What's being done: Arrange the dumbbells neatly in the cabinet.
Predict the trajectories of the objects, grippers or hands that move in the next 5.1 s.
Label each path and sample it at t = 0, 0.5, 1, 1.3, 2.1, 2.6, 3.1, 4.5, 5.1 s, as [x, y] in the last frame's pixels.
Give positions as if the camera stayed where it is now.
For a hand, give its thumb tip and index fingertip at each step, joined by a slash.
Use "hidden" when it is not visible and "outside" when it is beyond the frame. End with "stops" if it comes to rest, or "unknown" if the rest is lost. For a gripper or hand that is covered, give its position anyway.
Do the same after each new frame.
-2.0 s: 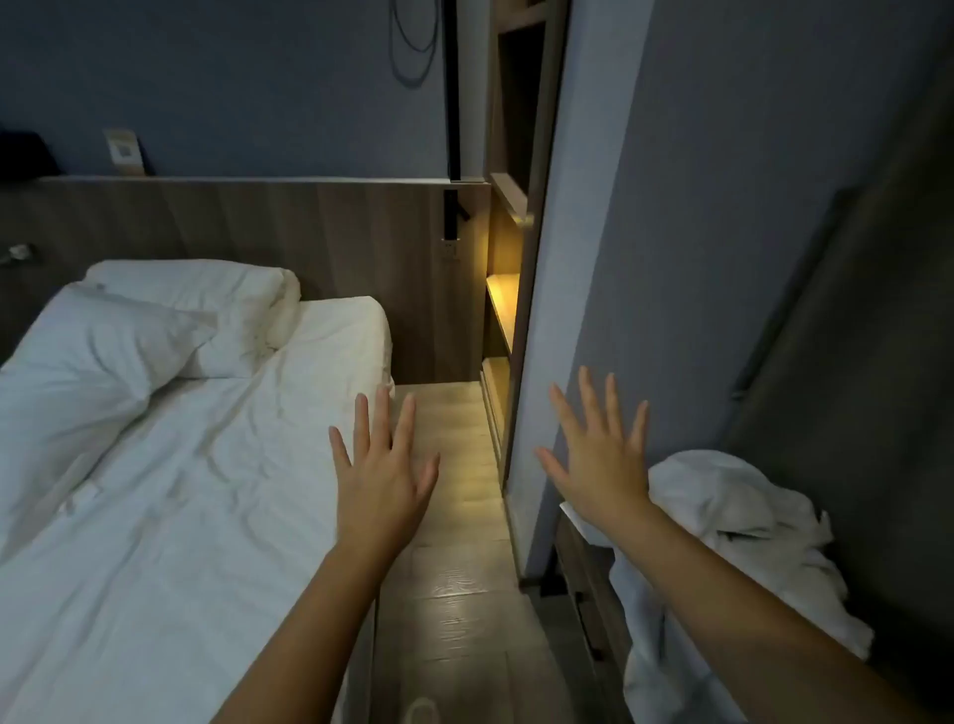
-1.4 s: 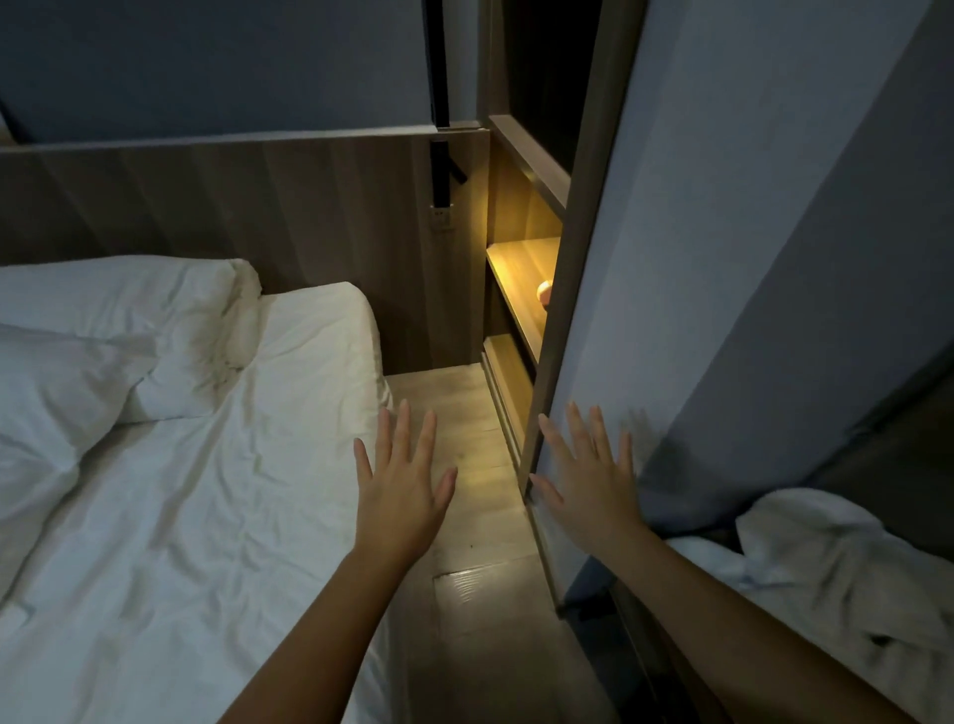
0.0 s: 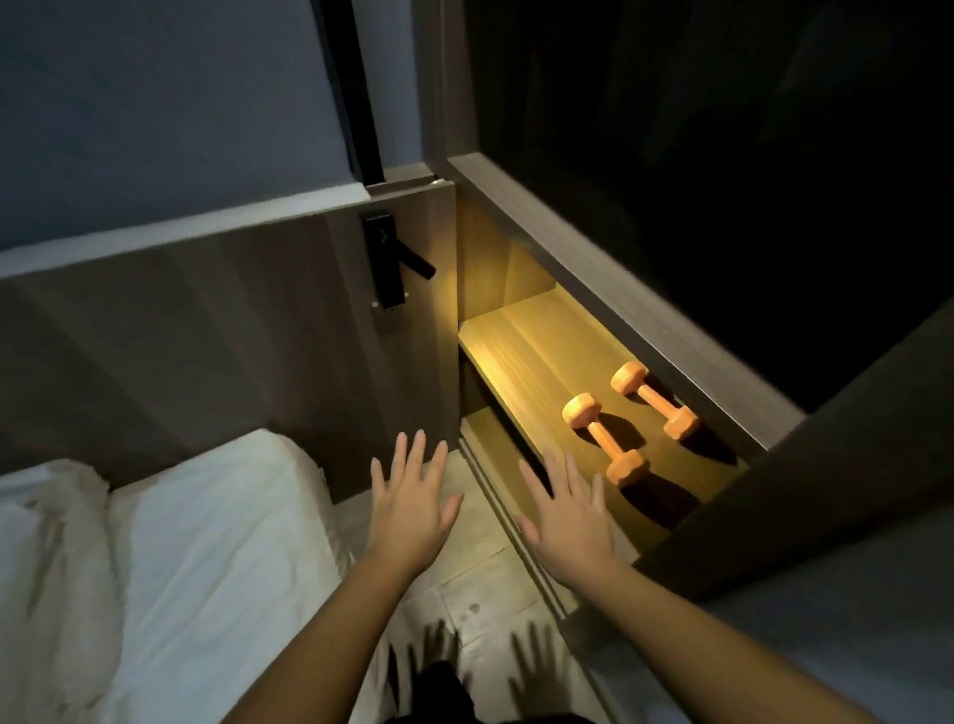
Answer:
orange dumbbell: [604, 439] [604, 439] [604, 439] [604, 439] [604, 439] [607, 440] [567, 411] [561, 361] [560, 359]
left hand: [458, 486]/[440, 437] [473, 420]/[476, 380] [489, 395]/[500, 367] [480, 404]/[498, 381] [502, 443]/[522, 417] [585, 423]/[604, 409] [563, 394]/[589, 386] [538, 390]/[569, 372] [540, 388]/[570, 372]
right hand: [514, 507]/[524, 451] [518, 440]/[538, 400] [517, 422]/[538, 390] [500, 428]/[528, 406] [545, 470]/[575, 452] [616, 461]/[638, 445] [544, 447]/[577, 419] [634, 420]/[658, 396] [638, 424]/[653, 416]

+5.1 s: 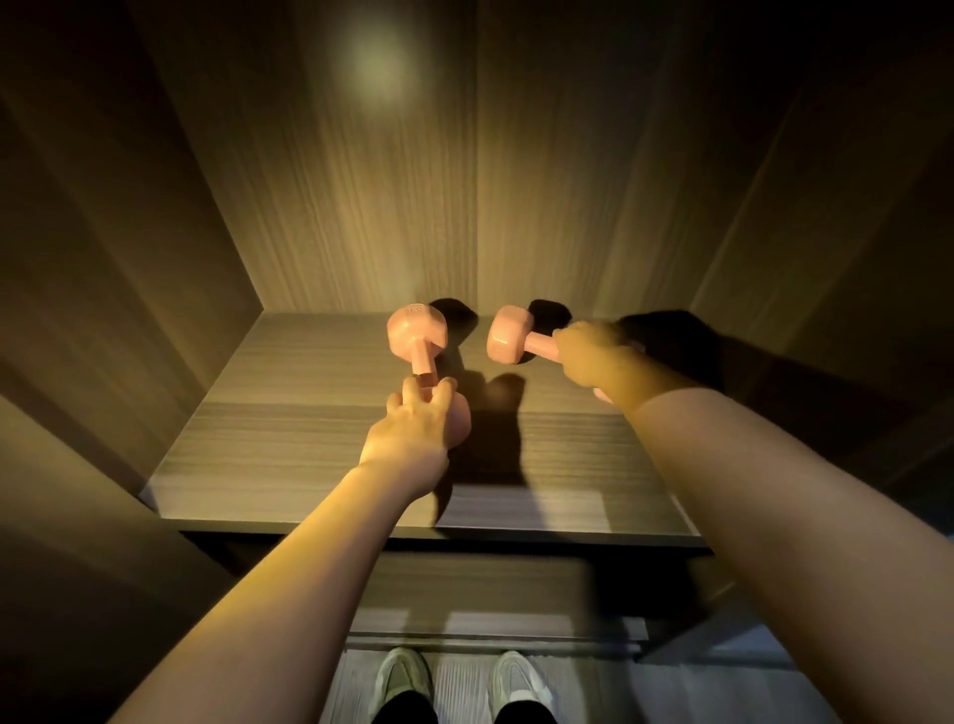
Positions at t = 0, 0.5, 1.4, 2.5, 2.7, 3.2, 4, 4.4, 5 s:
orange dumbbell: [426, 369] [426, 373] [312, 363] [251, 324] [250, 324] [240, 331] stops
orange dumbbell: [549, 348] [539, 384] [436, 366] [407, 353] [405, 353] [408, 353] [307, 335] [306, 327] [306, 325]
left hand: [432, 444]/[449, 376] [427, 433]/[443, 391] [300, 431]/[309, 376] [243, 368]/[241, 333] [242, 372]/[242, 331] [437, 415]/[433, 361] [321, 384]/[303, 346] [326, 376]/[304, 330] [328, 376]/[307, 323]
right hand: [577, 362]/[572, 339] [536, 376]/[537, 378] [414, 388]/[440, 378] [406, 416]/[401, 362] [406, 416]/[402, 361] [455, 430]/[467, 371] [412, 442]/[425, 390] stops

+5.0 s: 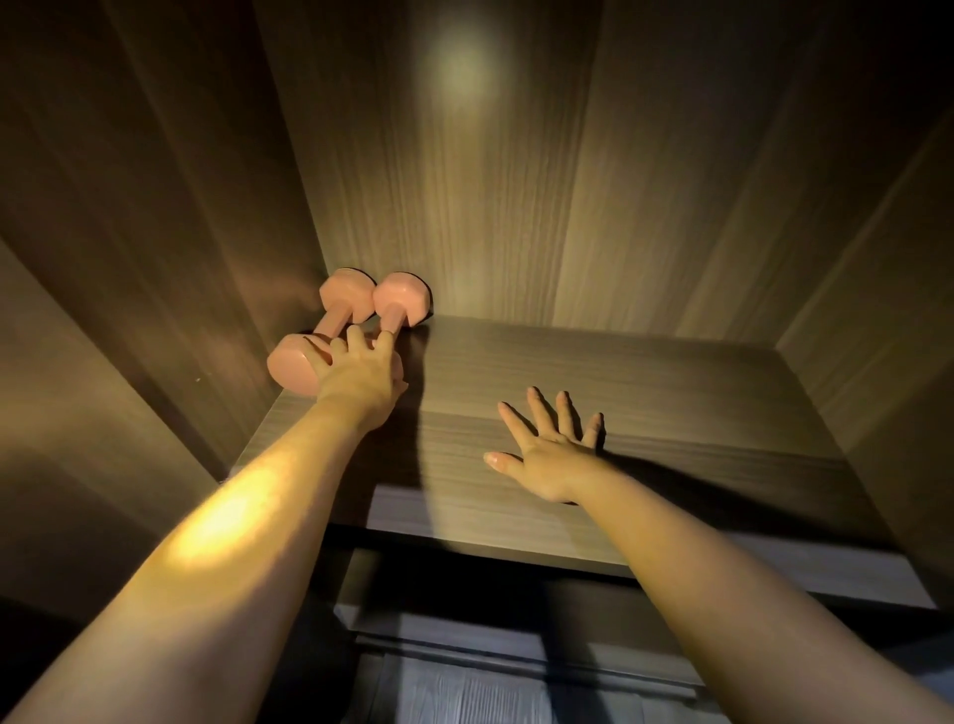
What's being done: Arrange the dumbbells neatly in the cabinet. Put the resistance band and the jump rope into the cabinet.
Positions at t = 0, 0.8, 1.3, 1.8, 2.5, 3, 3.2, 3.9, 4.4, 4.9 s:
left hand: [404, 379]/[387, 324] [774, 465]/[678, 391] unknown
right hand: [489, 452]/[501, 403] [832, 499]/[797, 408] unknown

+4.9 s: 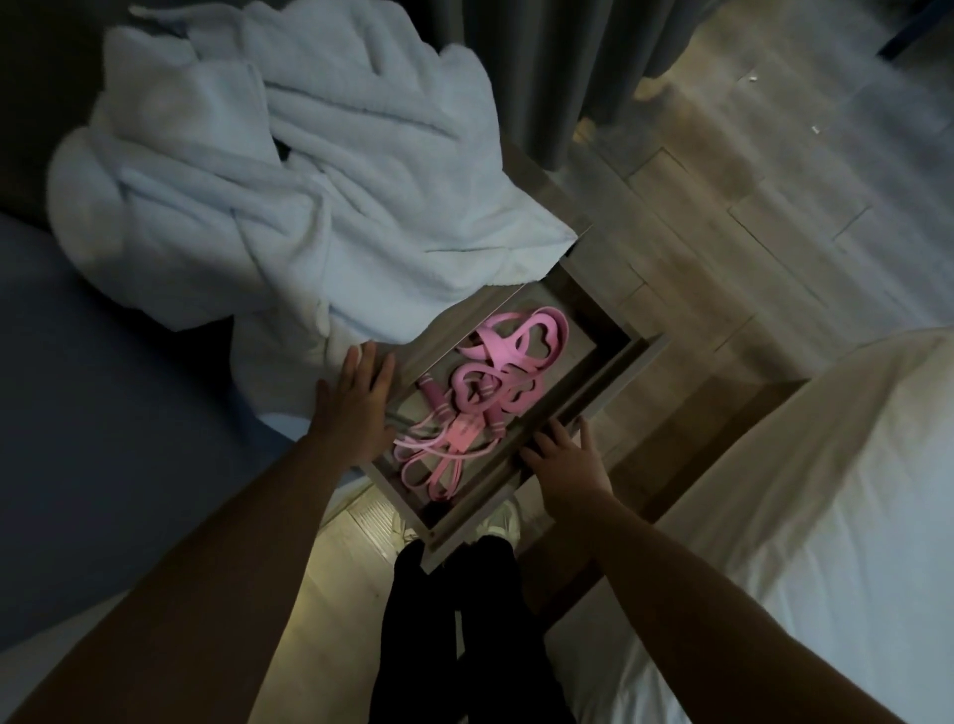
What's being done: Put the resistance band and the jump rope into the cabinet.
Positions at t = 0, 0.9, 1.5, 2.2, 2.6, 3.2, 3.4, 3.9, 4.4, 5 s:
wooden drawer with black handle: [537, 445] [553, 472] [553, 472] [553, 472] [553, 472] [553, 472] [553, 472] [553, 472] hidden hidden
pink resistance band with heart handles: [499, 363] [499, 363] [536, 364] [634, 371] outside hidden hidden hidden hidden outside
pink resistance band with heart handles: [526, 352] [526, 352] [578, 353] [744, 330] outside hidden hidden hidden hidden outside
left hand: [393, 429]/[388, 353] [430, 421]/[433, 386] [486, 365]/[482, 343] [530, 376]/[520, 377] [389, 496]/[390, 517] outside outside outside outside outside
right hand: [545, 490]/[514, 442] [564, 456]/[562, 445] [583, 376]/[588, 369] [614, 356]/[605, 358] [596, 422]/[576, 490] outside outside outside outside outside

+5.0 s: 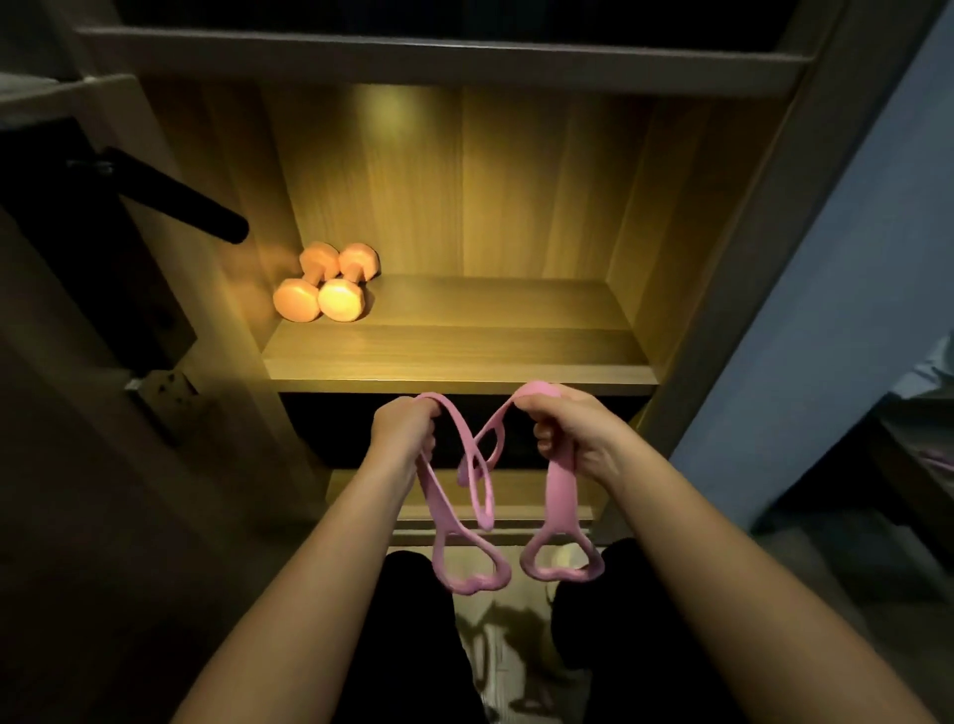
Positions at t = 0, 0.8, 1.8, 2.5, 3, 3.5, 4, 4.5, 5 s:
pink resistance band with heart handles: [429, 448] [447, 493] [449, 501] [463, 478] [475, 476] [500, 499] [496, 503] [493, 511] [481, 475]
pink resistance band with heart handles: [552, 425] [556, 474] [528, 485] [519, 501] [511, 484] [511, 502] [507, 507] [498, 514] [485, 475]
left hand: [433, 411]/[442, 414] [458, 449]/[473, 454] [430, 426]/[464, 431] [455, 448]/[468, 430] [470, 427]/[478, 422] [467, 432]/[497, 442] [476, 441]/[495, 460] [473, 425]/[487, 430] [490, 377]/[485, 385]
right hand: [514, 406]/[515, 404] [542, 437]/[527, 428] [532, 432]/[517, 427] [535, 415]/[520, 406] [543, 400]/[514, 409] [528, 416]/[505, 425] [523, 430]/[516, 451] [520, 422]/[510, 415] [516, 384]/[509, 370]

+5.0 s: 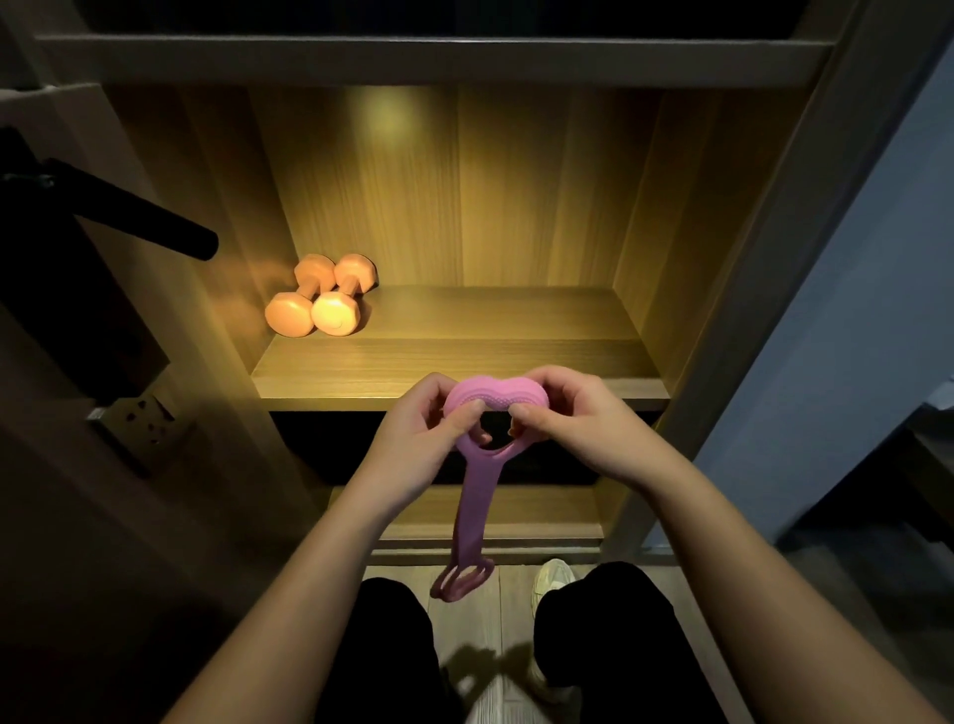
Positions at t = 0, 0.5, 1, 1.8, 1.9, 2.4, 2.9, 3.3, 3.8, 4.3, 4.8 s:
pink resistance band with heart handles: [473, 511] [478, 512] [498, 502] [505, 390] [500, 390] [521, 412] [515, 411] [507, 426] [505, 434] [497, 465] [483, 500]
pink resistance band with heart handles: [477, 511] [483, 512] [503, 502] [508, 387] [503, 387] [523, 409] [517, 408] [509, 423] [507, 431] [499, 462] [489, 494]
left hand: [482, 401]/[477, 409] [487, 390]/[488, 392] [495, 393]/[505, 391] [478, 432]/[470, 419] [453, 435]/[447, 426] [418, 471]/[401, 471] [367, 424]/[370, 424] [363, 428]/[367, 431] [364, 432]/[369, 435] [387, 431]/[387, 434] [486, 464]/[490, 460]
right hand: [510, 408]/[503, 392] [501, 392]/[504, 391] [503, 372]/[518, 381] [608, 286]/[604, 301] [626, 293]/[622, 309] [668, 343]/[664, 356] [670, 388]/[661, 396] [663, 401]/[656, 410] [659, 408]/[650, 417] [611, 407]/[611, 414] [502, 460]/[509, 462]

